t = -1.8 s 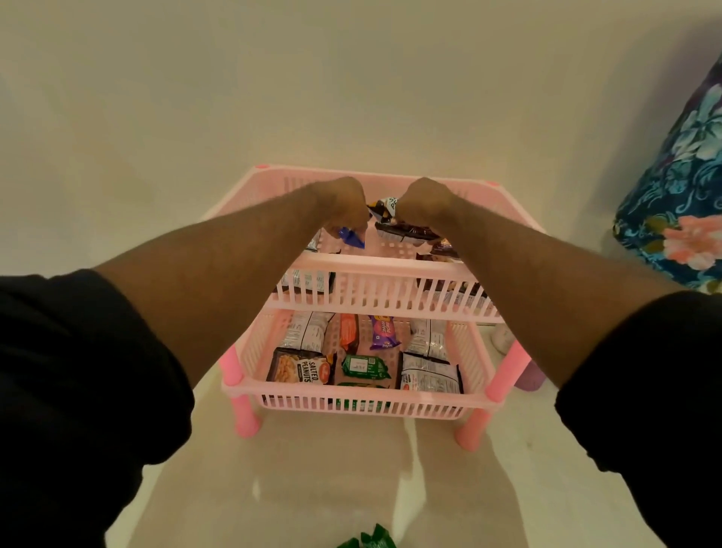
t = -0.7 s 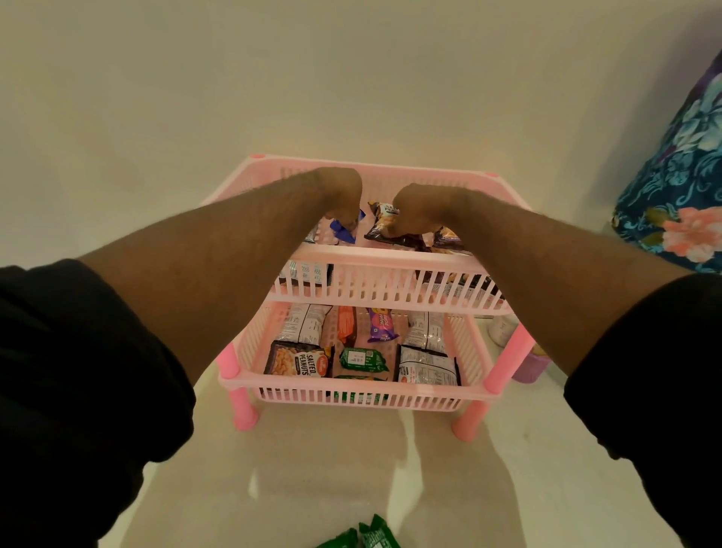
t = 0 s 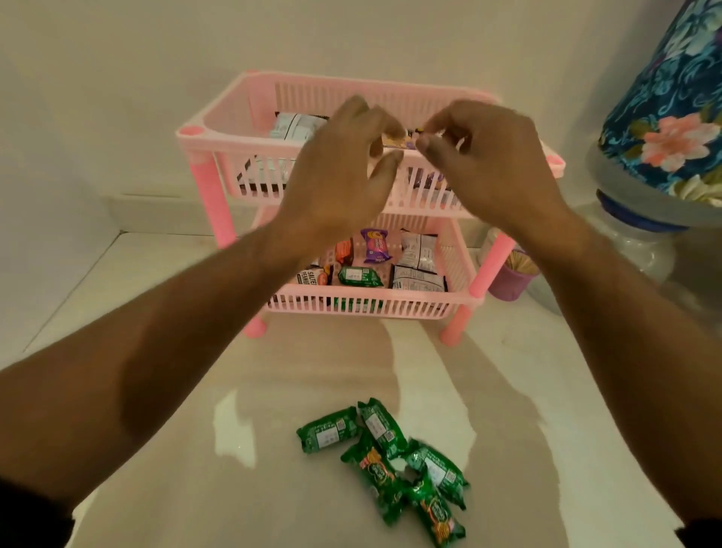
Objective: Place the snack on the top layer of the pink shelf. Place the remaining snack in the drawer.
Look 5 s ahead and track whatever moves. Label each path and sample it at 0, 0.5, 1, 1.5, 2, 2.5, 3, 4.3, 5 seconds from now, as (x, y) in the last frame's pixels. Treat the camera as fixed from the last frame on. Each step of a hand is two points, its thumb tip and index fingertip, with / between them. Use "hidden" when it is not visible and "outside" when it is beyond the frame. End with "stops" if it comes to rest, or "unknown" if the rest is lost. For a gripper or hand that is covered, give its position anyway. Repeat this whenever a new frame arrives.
green biscuit packet: (328, 431) (328, 431) (340, 419) (361, 333) (384, 171) (384, 115) (362, 175) (370, 180) (370, 180)
green biscuit packet: (382, 427) (382, 427) (376, 413) (419, 323) (485, 145) (431, 53) (389, 135) (385, 150) hidden
left hand: (397, 163)/(397, 145) (350, 408)/(349, 373) (337, 426)/(341, 399) (355, 340)/(362, 303) (384, 188)/(378, 126) (381, 128)/(379, 98) (374, 158)/(374, 155) (383, 96)/(379, 80) (437, 350)/(440, 335)
right hand: (423, 143)/(426, 141) (382, 397)/(389, 378) (372, 414)/(386, 417) (414, 319)/(417, 319) (479, 135)/(485, 119) (424, 51)/(438, 30) (373, 138)/(372, 124) (413, 113)/(401, 109) (510, 345)/(500, 333)

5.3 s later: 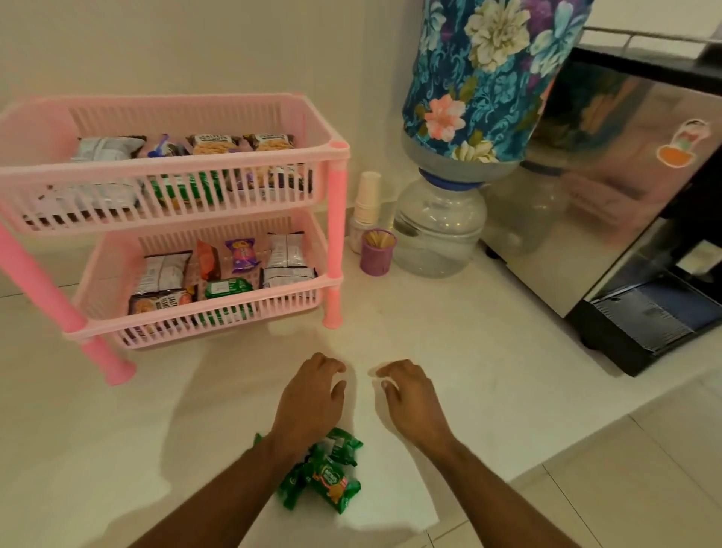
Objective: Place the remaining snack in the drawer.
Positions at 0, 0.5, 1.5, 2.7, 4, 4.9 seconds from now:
green biscuit packet: (289, 484) (289, 484) (289, 484) (289, 484) (423, 529) outside
green biscuit packet: (332, 481) (332, 481) (332, 481) (332, 481) (461, 512) (571, 536)
white drawer: hidden hidden (500, 488) outside outside outside
left hand: (342, 380)/(344, 365) (418, 430)/(420, 410) (426, 428)/(419, 409) (410, 469)/(424, 434) outside/(427, 510) outside/(517, 547)
right hand: (390, 383)/(376, 374) (452, 424)/(457, 410) (539, 436)/(548, 454) outside/(587, 544) (456, 516)/(454, 481) (565, 546)/(556, 522)

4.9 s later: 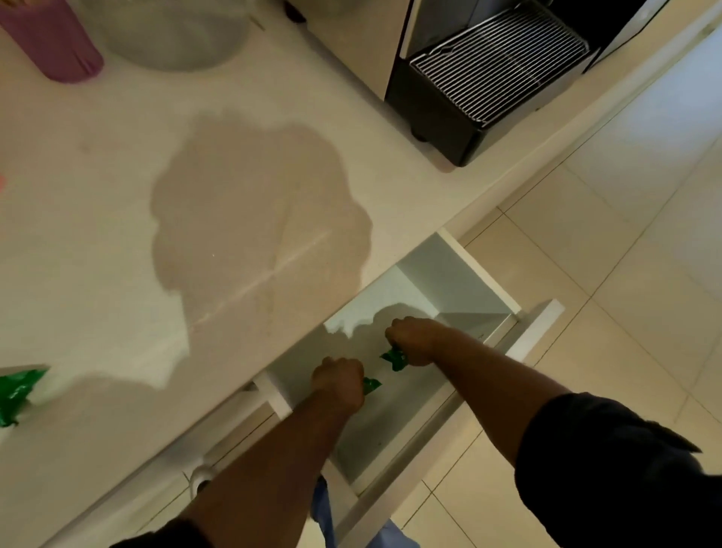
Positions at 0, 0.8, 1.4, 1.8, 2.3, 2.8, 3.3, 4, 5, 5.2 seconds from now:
green biscuit packet: (367, 386) (382, 399) (364, 403) (349, 407) stops
green biscuit packet: (14, 393) (14, 393) (14, 393) (14, 393) (17, 382) (231, 380) (375, 366) (374, 361) (288, 395) (288, 395)
green biscuit packet: (396, 357) (398, 375) (297, 479) stops
white drawer: (406, 367) (406, 367) (406, 367) (406, 367) (406, 367) (406, 367) (406, 367) (406, 367) (402, 351) (381, 338)
left hand: (359, 385)/(352, 379) (374, 395)/(366, 379) (260, 390)/(268, 369) (45, 408)/(51, 342) outside/(6, 347) (235, 412)/(243, 362) (359, 376)/(367, 354) (358, 373)/(362, 335) (305, 383)/(316, 363) (240, 369)/(253, 352)
right hand: (398, 361)/(394, 341) (399, 369)/(385, 347) (311, 358)/(313, 346) (118, 364)/(132, 331) (95, 369)/(111, 339) (323, 368)/(330, 342) (440, 405)/(479, 384) (444, 402)/(483, 383) (405, 356)/(453, 352) (377, 339)/(428, 331)

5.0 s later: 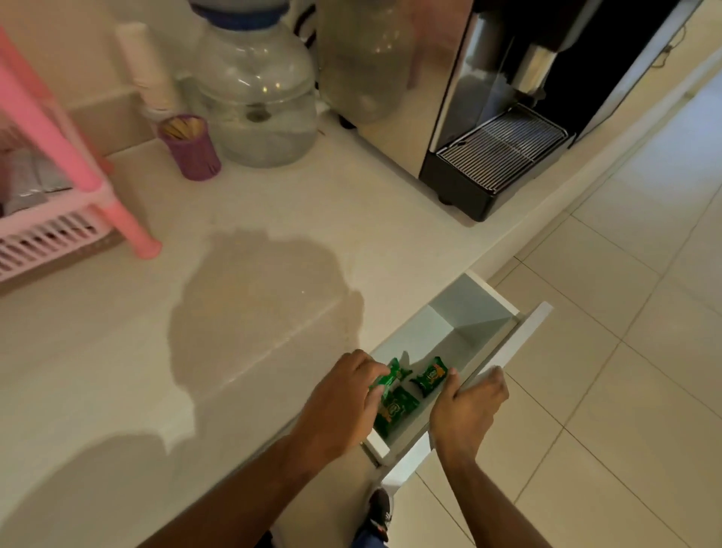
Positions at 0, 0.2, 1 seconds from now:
white drawer: (446, 367) (427, 358) (358, 381)
left hand: (377, 383)/(385, 368) (330, 371)/(338, 359) (283, 354)/(296, 356)
right hand: (451, 367)/(489, 364) (426, 354)/(467, 348) (342, 348)/(368, 358)

